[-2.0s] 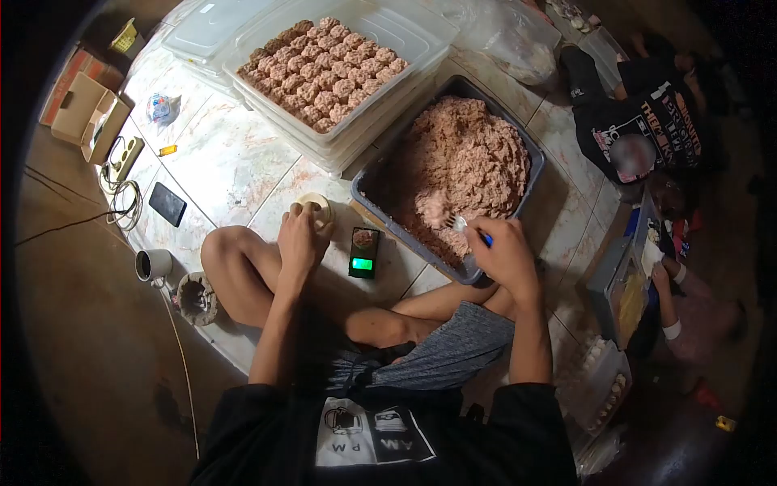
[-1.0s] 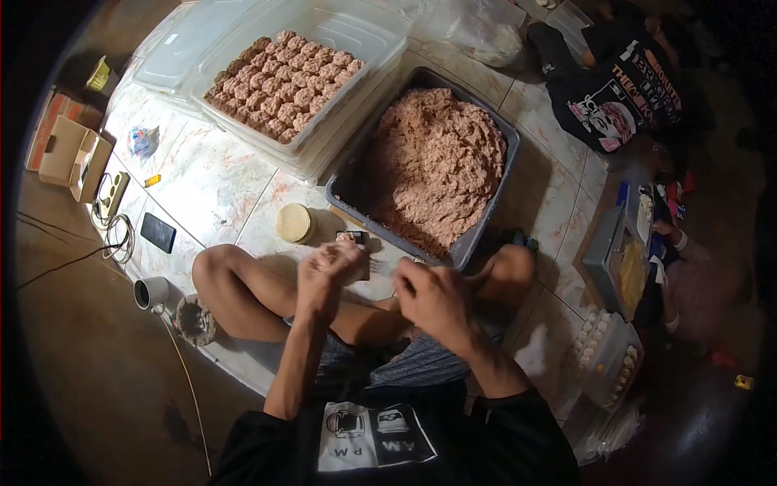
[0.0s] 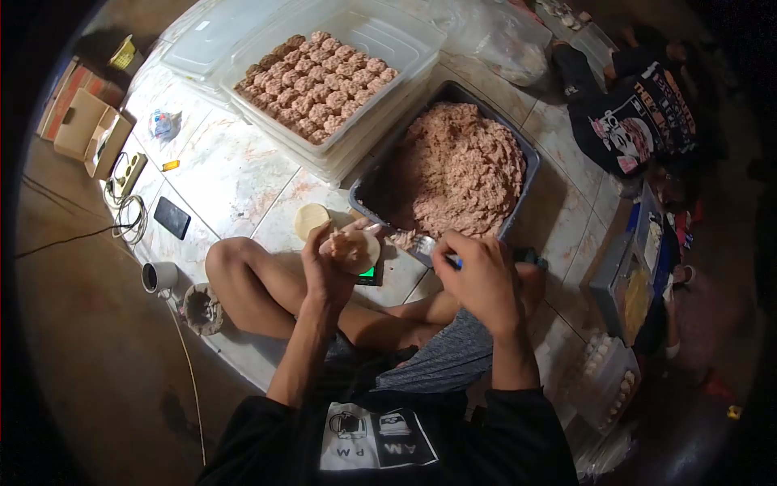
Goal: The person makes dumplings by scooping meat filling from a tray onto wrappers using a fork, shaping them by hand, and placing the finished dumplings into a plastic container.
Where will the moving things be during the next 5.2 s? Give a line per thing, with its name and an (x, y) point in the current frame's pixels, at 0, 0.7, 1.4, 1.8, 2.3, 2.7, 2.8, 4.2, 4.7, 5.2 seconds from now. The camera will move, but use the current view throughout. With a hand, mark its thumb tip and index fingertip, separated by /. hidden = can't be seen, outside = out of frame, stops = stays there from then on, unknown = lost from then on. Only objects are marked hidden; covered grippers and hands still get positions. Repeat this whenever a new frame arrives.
fork with blue handle: (439, 253) (397, 282) (473, 253) (450, 241) (447, 246) (411, 275) (393, 274) (471, 243) (451, 241) (461, 276)
wrapper with meat filling (dumpling): (353, 250) (364, 260) (319, 250) (343, 248) (342, 247) (356, 244) (369, 250) (354, 260) (354, 264) (373, 255)
left hand: (324, 222)/(363, 221) (325, 225)/(385, 242) (283, 227)/(330, 218) (311, 224)/(352, 224) (315, 223)/(355, 222) (312, 219)/(370, 226) (325, 216)/(385, 231) (374, 260)/(363, 254) (382, 265)/(368, 265) (399, 260)/(389, 249)
right hand: (439, 251)/(445, 252) (394, 278)/(404, 278) (462, 247)/(467, 250) (442, 242)/(445, 240) (439, 243)/(444, 244) (405, 276)/(414, 279) (393, 277)/(404, 279) (462, 240)/(467, 243) (447, 238)/(449, 236) (447, 274)/(452, 267)

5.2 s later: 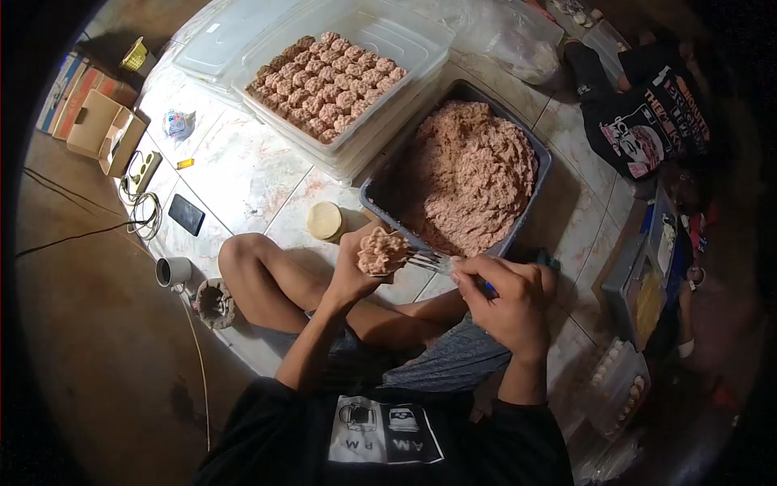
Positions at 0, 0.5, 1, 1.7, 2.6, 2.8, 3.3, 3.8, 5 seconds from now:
fork with blue handle: (466, 275) (475, 252) (442, 288) (479, 262) (453, 260) (450, 272) (471, 271) (471, 269) (450, 263)
wrapper with meat filling (dumpling): (381, 253) (369, 244) (398, 263) (393, 260) (389, 251) (392, 246) (392, 247) (386, 256) (395, 258)
left hand: (407, 258)/(397, 246) (405, 245)/(383, 232) (436, 282)/(410, 256) (428, 281)/(399, 254) (401, 268)/(392, 261) (399, 248)/(384, 252) (398, 240)/(388, 243) (410, 261)/(393, 257) (416, 257)/(400, 246)
right hand: (451, 272)/(457, 265) (463, 259)/(462, 257) (437, 288)/(433, 281) (467, 272)/(468, 276) (441, 274)/(455, 285) (432, 277)/(447, 287) (462, 271)/(470, 279) (471, 272)/(477, 270) (429, 272)/(439, 273)

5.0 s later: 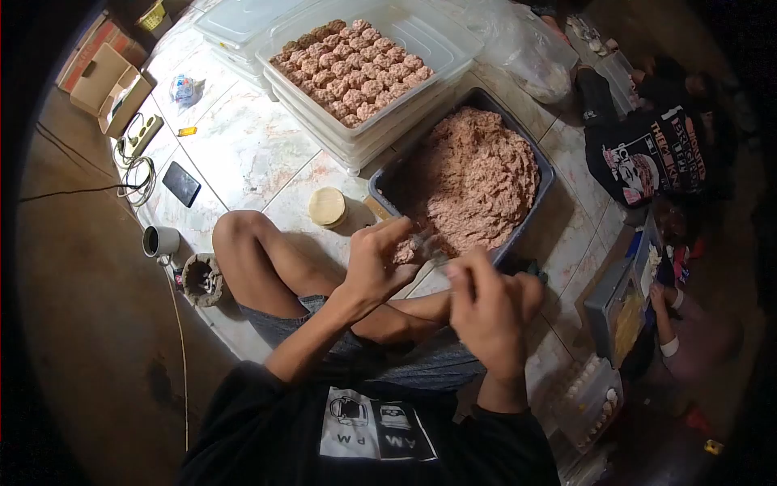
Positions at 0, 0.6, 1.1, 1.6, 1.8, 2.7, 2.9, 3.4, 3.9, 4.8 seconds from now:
fork with blue handle: (449, 262) (464, 256) (474, 243) stops
meat dumpling: hidden hidden (372, 238) (400, 67) (379, 25) (367, 15) (374, 15) (353, 21) stops
wrapper with meat filling (dumpling): (407, 250) (368, 230) (299, 213) (314, 199) (316, 221) (310, 218) (309, 212) (316, 208) (361, 208) (435, 55)
left hand: (428, 252)/(414, 238) (393, 224)/(371, 229) (332, 194)/(316, 212) (333, 193)/(317, 198) (337, 203)/(319, 212) (332, 197)/(317, 199) (332, 191)/(316, 198) (337, 193)/(324, 196) (343, 220)/(343, 170) (344, 212)/(334, 200)
right hand: (445, 266)/(453, 269) (464, 250)/(469, 253) (359, 255)/(365, 224) (390, 75)/(382, 48) (366, 23)/(373, 16) (363, 10)/(368, 11) (375, 9)/(369, 11) (347, 14)/(354, 18) (348, 220)/(342, 174) (402, 38)/(436, 59)

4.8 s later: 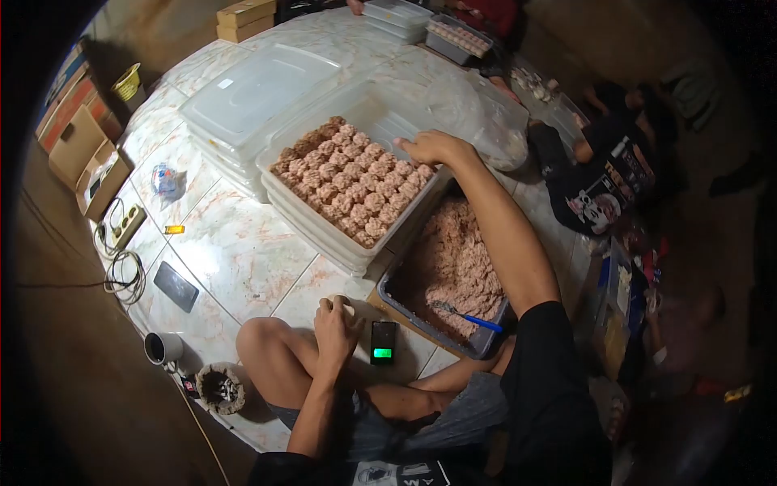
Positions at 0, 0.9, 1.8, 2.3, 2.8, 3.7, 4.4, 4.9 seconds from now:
fork with blue handle: (467, 317) (458, 317) (453, 291) (470, 304) (465, 354) (453, 335) (456, 318) (444, 302)
wrapper with meat filling (dumpling): (419, 154) (427, 169) stops
wrapper with meat filling (dumpling): (341, 306) (311, 303) (343, 312) (375, 312) (420, 339) (392, 346) (439, 336) (374, 346)
left hand: (357, 316)/(346, 306) (300, 292)/(305, 288) (335, 295)/(344, 294) (358, 295)/(376, 288) (378, 319)/(419, 313) (364, 327)/(395, 324) (378, 317)/(340, 288) (393, 341)/(388, 336)
right hand: (391, 142)/(419, 158) (471, 316)/(471, 316) (446, 302)/(449, 302) (475, 306)/(477, 302) (473, 360)/(479, 358) (437, 351)/(448, 344) (457, 332)/(457, 322) (451, 311)/(453, 310)

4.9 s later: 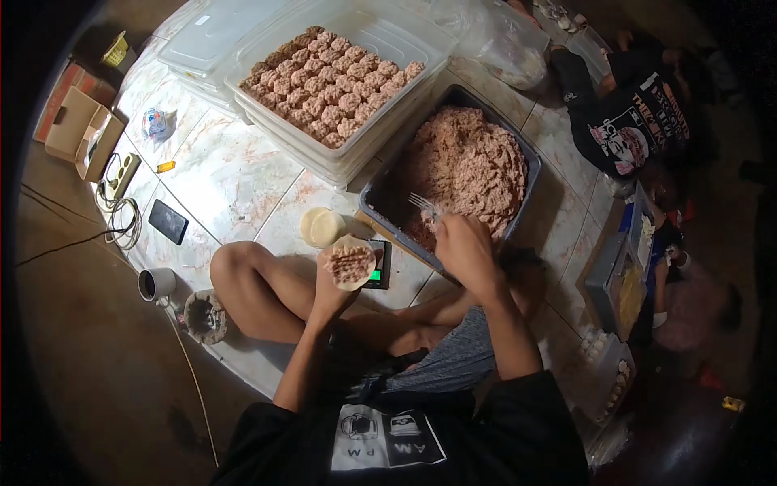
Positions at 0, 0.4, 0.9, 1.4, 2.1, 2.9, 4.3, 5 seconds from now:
fork with blue handle: (437, 219) (437, 206) (397, 272) (412, 279) (421, 170) (454, 251) (436, 280) (447, 273)
wrapper with meat filling (dumpling): (350, 264) (326, 260) (368, 263) (367, 264) (322, 250) (339, 255) (368, 272) (371, 256)
left hand: (372, 259)/(366, 253) (342, 257)/(341, 246) (391, 266)/(382, 250) (382, 271)/(375, 256) (346, 242)/(335, 246) (376, 254)/(351, 249) (407, 285)/(370, 238) (418, 281)/(382, 266)
right hand: (440, 227)/(445, 228) (414, 201)/(418, 199) (399, 274)/(406, 273) (412, 280)/(420, 283) (424, 177)/(427, 184) (447, 260)/(440, 265) (438, 291)/(437, 285) (450, 283)/(453, 289)

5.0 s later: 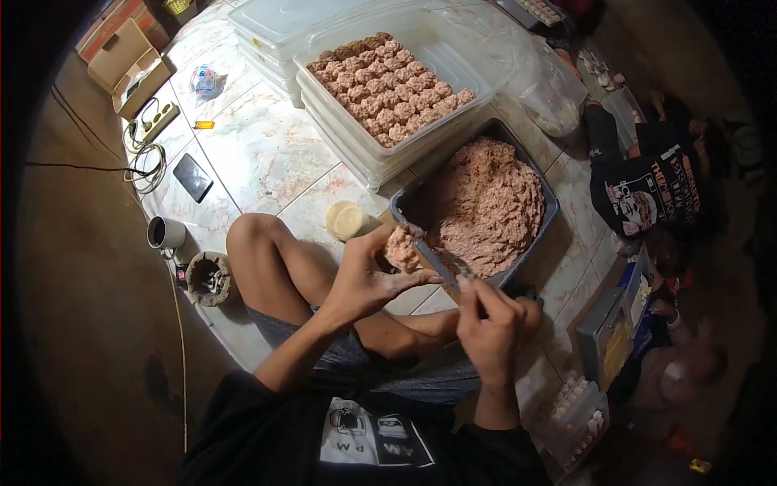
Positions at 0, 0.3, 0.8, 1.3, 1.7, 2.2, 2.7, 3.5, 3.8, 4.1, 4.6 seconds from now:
fork with blue handle: (466, 279) (469, 290) (451, 279) (451, 279) (509, 267) (480, 277) (509, 259) (474, 236) (466, 240) (461, 247) (450, 239)
wrapper with meat filling (dumpling): (404, 248) (387, 249) (405, 250) (404, 260) (406, 259) (407, 272) (370, 234) (389, 243) (398, 256) (390, 254) (391, 255)
left hand: (442, 279)/(412, 259) (428, 269)/(406, 260) (409, 248)/(397, 247) (428, 268)/(417, 253) (430, 274)/(414, 265) (430, 293)/(414, 282) (391, 237)/(370, 245) (404, 249)/(395, 242) (398, 263)/(398, 246) (385, 258)/(389, 240) (360, 227)/(356, 211)
right hand: (467, 289)/(469, 294) (465, 288)/(465, 287) (445, 277)/(452, 286) (458, 282)/(465, 298) (513, 272)/(509, 277) (480, 280)/(482, 290) (506, 268)/(506, 274) (477, 241)/(476, 244) (451, 235)/(450, 236) (449, 248)/(449, 246) (450, 242)/(450, 239)

